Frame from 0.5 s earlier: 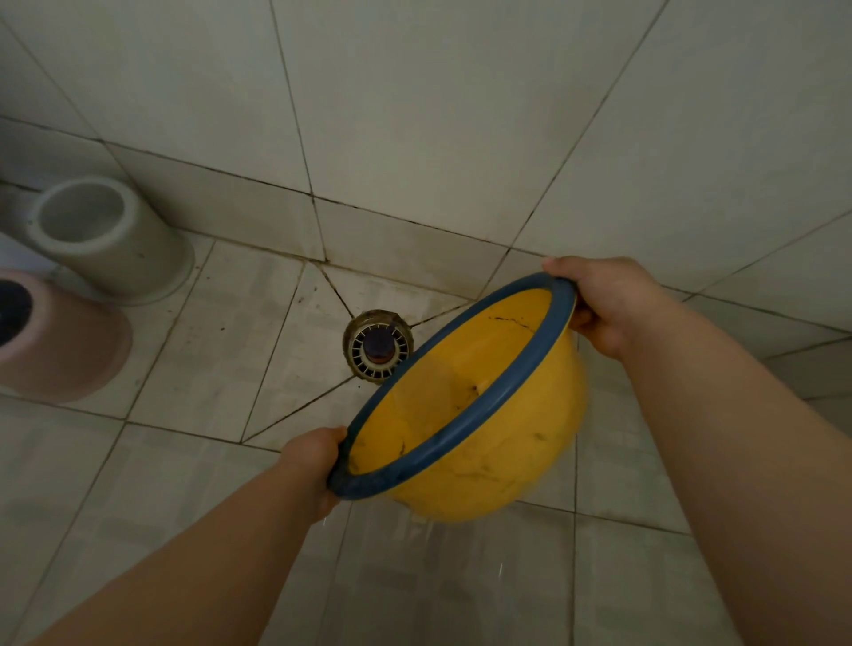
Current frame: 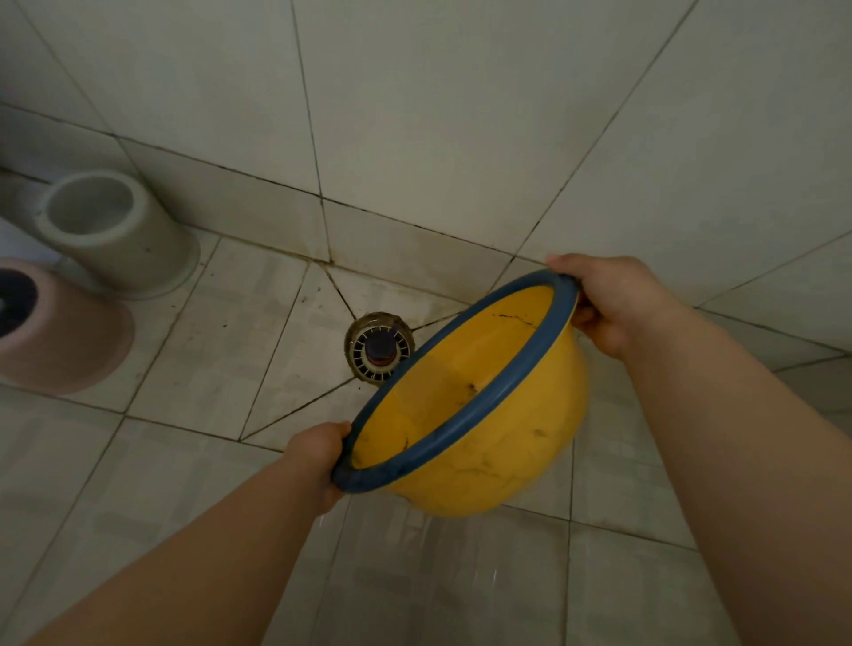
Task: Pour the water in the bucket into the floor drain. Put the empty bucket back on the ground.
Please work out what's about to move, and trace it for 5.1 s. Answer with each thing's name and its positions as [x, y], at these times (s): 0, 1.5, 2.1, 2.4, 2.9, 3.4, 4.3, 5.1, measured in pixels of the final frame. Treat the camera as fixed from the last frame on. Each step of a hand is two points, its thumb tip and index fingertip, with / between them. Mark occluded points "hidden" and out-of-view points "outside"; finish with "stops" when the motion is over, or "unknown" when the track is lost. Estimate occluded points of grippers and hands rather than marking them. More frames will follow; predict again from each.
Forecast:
yellow plastic basin with blue rim: [466, 393] [453, 379] [444, 366] [443, 361] [446, 360] [463, 387] [605, 451] [657, 469]
left hand: [349, 426]/[361, 440] [350, 418]/[364, 433] [351, 417]/[367, 431] [355, 419]/[370, 433] [357, 417]/[374, 431] [351, 405]/[368, 414] [463, 381]/[483, 382] [546, 399]/[547, 382]
right hand: [543, 260]/[559, 275] [519, 238]/[531, 252] [497, 220]/[512, 232] [488, 210]/[502, 221] [489, 205]/[506, 215] [555, 257]/[551, 271] [728, 426]/[700, 425] [765, 485]/[740, 472]

